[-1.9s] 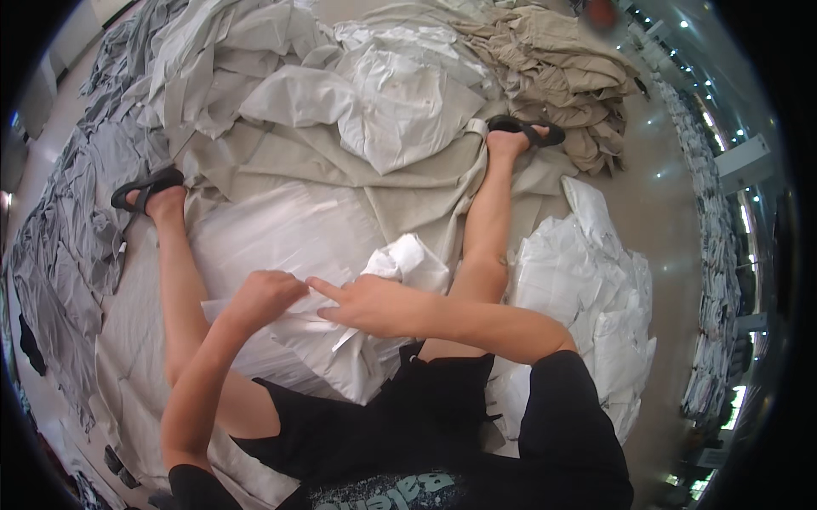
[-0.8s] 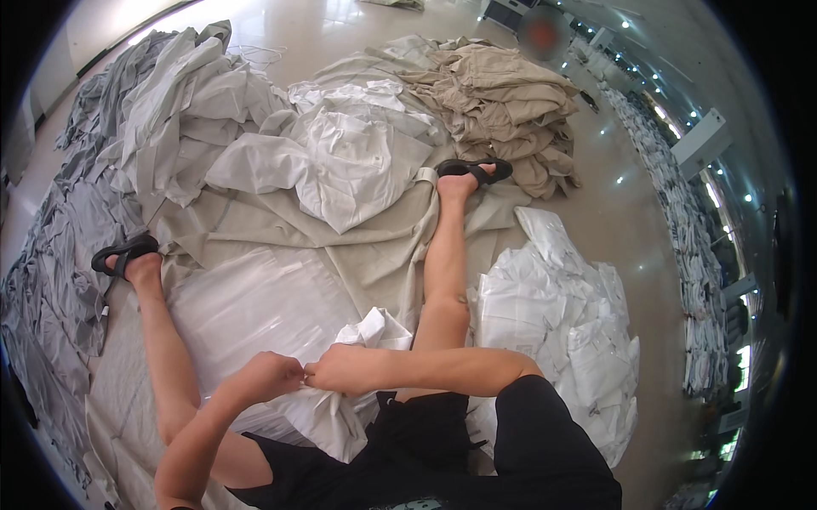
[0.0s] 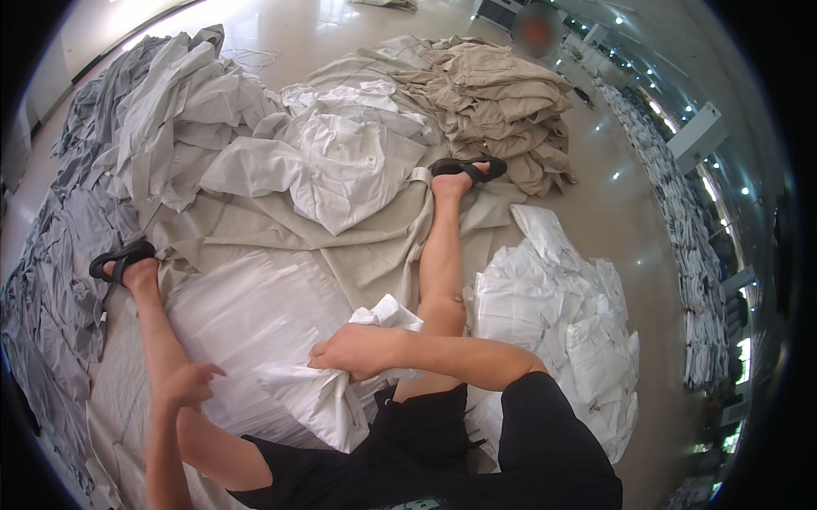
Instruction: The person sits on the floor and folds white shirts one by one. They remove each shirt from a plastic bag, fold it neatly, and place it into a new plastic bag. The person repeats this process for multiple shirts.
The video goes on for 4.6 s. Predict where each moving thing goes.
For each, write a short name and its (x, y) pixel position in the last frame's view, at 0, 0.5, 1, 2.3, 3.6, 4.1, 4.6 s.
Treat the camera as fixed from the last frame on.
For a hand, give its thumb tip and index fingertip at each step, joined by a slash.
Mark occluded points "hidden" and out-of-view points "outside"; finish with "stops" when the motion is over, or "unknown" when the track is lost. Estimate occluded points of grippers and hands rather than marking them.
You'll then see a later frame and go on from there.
white shirt: (329, 389) (305, 425) (299, 401) (290, 368) (304, 333) (284, 317) (278, 295)
clear plastic bag: hidden hidden (267, 333) (254, 329) (297, 304) (279, 310) (273, 299)
left hand: (215, 389)/(220, 376) (284, 391)/(289, 378) (222, 362)/(233, 360) (279, 365)/(288, 341) (273, 389)/(268, 383) (299, 387)/(278, 374) (303, 367)/(299, 367)
right hand: (353, 377)/(320, 368) (350, 419)/(307, 402) (337, 411)/(308, 398) (287, 359)/(294, 351) (296, 328)/(294, 324) (291, 327)/(307, 308) (287, 309)/(302, 279)

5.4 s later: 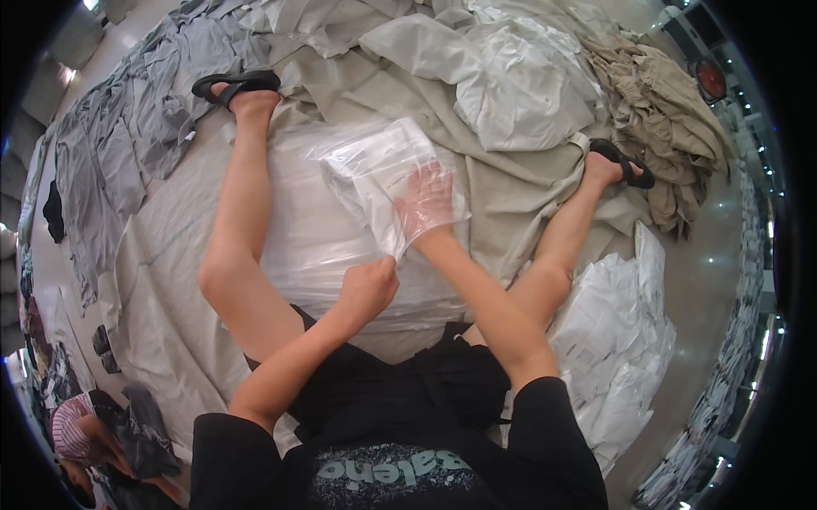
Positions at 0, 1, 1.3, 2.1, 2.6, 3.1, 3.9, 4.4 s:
white shirt: (383, 178) (395, 198) (402, 205) (406, 182) (405, 228) (358, 247) (423, 263) (406, 237)
clear plastic bag: (389, 185) (396, 201) (402, 209) (406, 182) (407, 221) (351, 241) (422, 269) (406, 240)
left hand: (392, 275)/(387, 274) (380, 283)/(373, 281) (377, 285)/(371, 283) (318, 184)/(316, 182) (346, 154)/(345, 138) (470, 240)/(469, 233) (338, 299)/(322, 293) (376, 221)/(355, 224)
right hand: (398, 201)/(416, 168) (405, 255)/(420, 214) (409, 276)/(425, 236) (495, 197)/(495, 190) (493, 196)/(492, 192) (500, 240)/(495, 230) (545, 269)/(531, 256) (385, 246)/(401, 206)

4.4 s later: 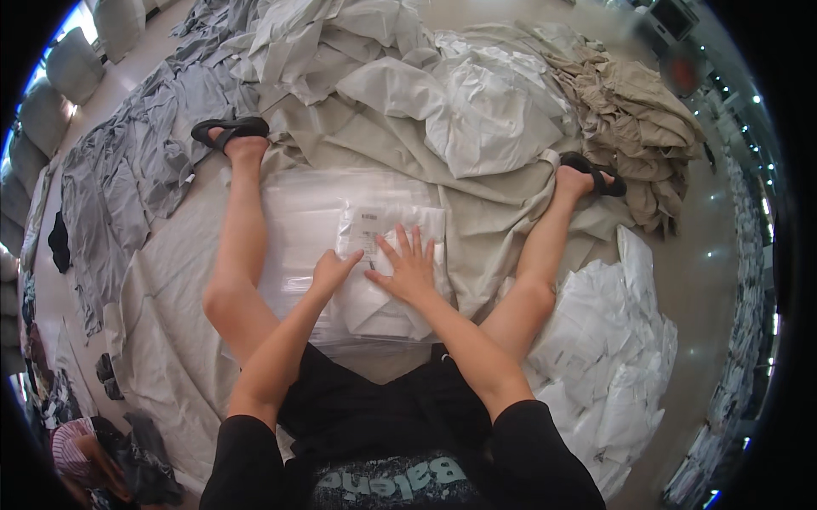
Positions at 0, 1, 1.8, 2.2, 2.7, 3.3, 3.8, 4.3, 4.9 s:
white shirt: (389, 265) (619, 294) hidden hidden hidden hidden hidden hidden hidden
clear plastic bag: (389, 268) (619, 294) hidden hidden hidden hidden hidden hidden hidden
white collared shirt with logo: (472, 112) (472, 112) (457, 107) (454, 137) (392, 211) (392, 212) (384, 224) (381, 228) (376, 228)
left hand: (360, 253)/(343, 257) (365, 270)/(364, 273) (366, 236)/(365, 211) (390, 140)/(397, 124) (302, 188)/(295, 178) (312, 161)/(318, 176) (300, 221)/(307, 231) (305, 234)/(315, 229) (283, 242)/(299, 231)
right hand: (369, 274)/(381, 237) (629, 336)/(620, 316) (501, 126)/(499, 127) (510, 68)/(497, 90) (416, 192)/(417, 189) (353, 211)/(375, 198) (388, 248)/(386, 250) (398, 248)/(401, 253) (435, 243)/(415, 227)

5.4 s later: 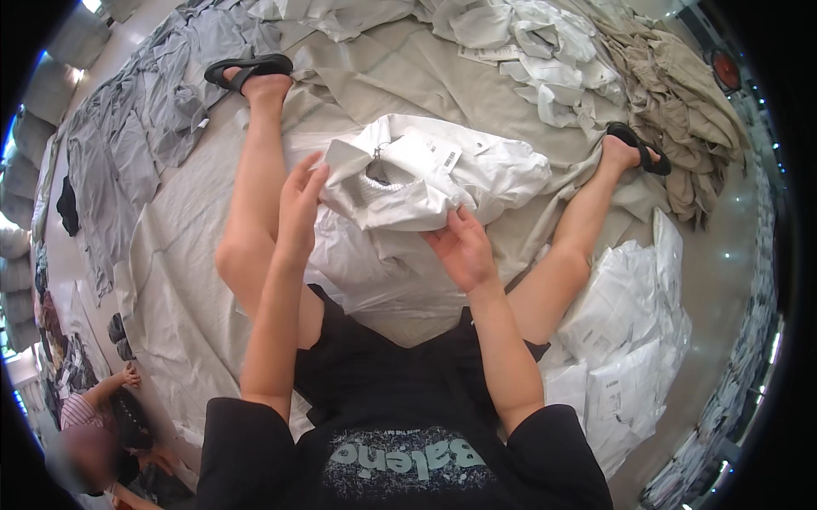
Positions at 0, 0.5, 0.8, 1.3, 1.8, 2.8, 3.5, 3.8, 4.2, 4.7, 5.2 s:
white collared shirt with logo: (419, 185) (422, 188) (418, 200) (404, 203) (403, 210) (399, 165) (383, 144) (392, 148) (389, 140) (406, 179) (400, 173)
left hand: (329, 170)/(326, 162) (362, 199)/(346, 173) (380, 202)/(376, 199) (359, 157)/(343, 124) (349, 160)/(343, 130) (116, 78)/(124, 78) (305, 207)/(318, 175) (254, 172)/(262, 144) (260, 160)/(264, 142) (284, 265)/(288, 250) (261, 174)/(259, 162)
right hand: (453, 209)/(439, 191) (465, 195)/(445, 187) (456, 181)/(469, 155) (487, 154)/(483, 143) (478, 199)/(490, 191) (703, 82)/(685, 60) (501, 207)/(524, 173) (582, 157)/(593, 135) (502, 211)/(486, 184) (557, 222)/(549, 207) (333, 140)/(333, 116)

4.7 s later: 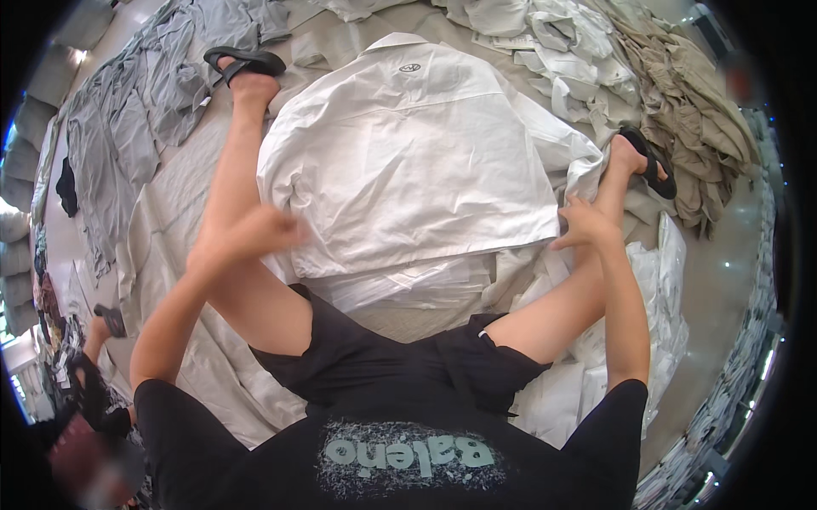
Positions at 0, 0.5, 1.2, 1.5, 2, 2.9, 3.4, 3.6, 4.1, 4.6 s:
white collared shirt with logo: (415, 166) (409, 156) (441, 145) (443, 147) (440, 155) (434, 166) (415, 169) (408, 172) (411, 177) (387, 187)
left hand: (285, 248)/(291, 233) (265, 154)/(265, 142) (381, 156)/(368, 150) (405, 254)/(397, 223) (373, 246)/(392, 208) (359, 112)/(365, 96) (407, 150)/(405, 129) (387, 137)/(387, 134) (421, 104)/(409, 104) (362, 117)/(353, 109)
right hand: (566, 220)/(558, 204) (342, 122)/(342, 97) (500, 166)/(503, 160) (401, 219)/(404, 176) (462, 167)/(452, 154) (438, 260)/(435, 243) (427, 212)/(440, 175) (405, 224)/(408, 192) (523, 198)/(526, 174) (412, 248)/(427, 221)

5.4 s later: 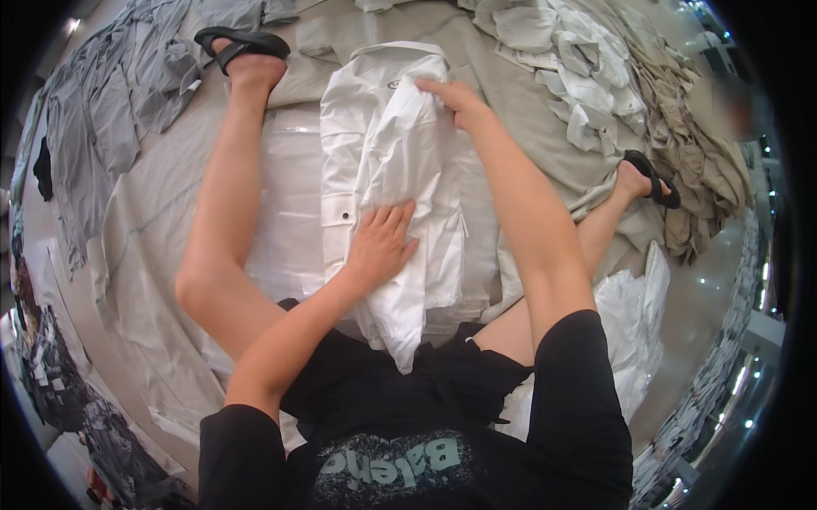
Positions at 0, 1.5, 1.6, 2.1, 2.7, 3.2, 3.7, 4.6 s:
white collared shirt with logo: (393, 191) (389, 233) (389, 233) (387, 231) (387, 229) (391, 230) (399, 228) (399, 236)
left hand: (418, 240)/(413, 201) (343, 250)/(321, 241) (350, 259)/(328, 245) (355, 247)/(364, 259) (399, 312)/(408, 286) (403, 294)/(411, 279) (415, 309)/(424, 288) (383, 233)/(338, 206)
right hand: (420, 79)/(427, 88) (414, 273)/(416, 253) (411, 290)/(411, 274) (363, 327)/(348, 317) (434, 242)/(443, 220) (409, 228)/(419, 191) (414, 238)/(418, 231) (438, 224)/(457, 214)

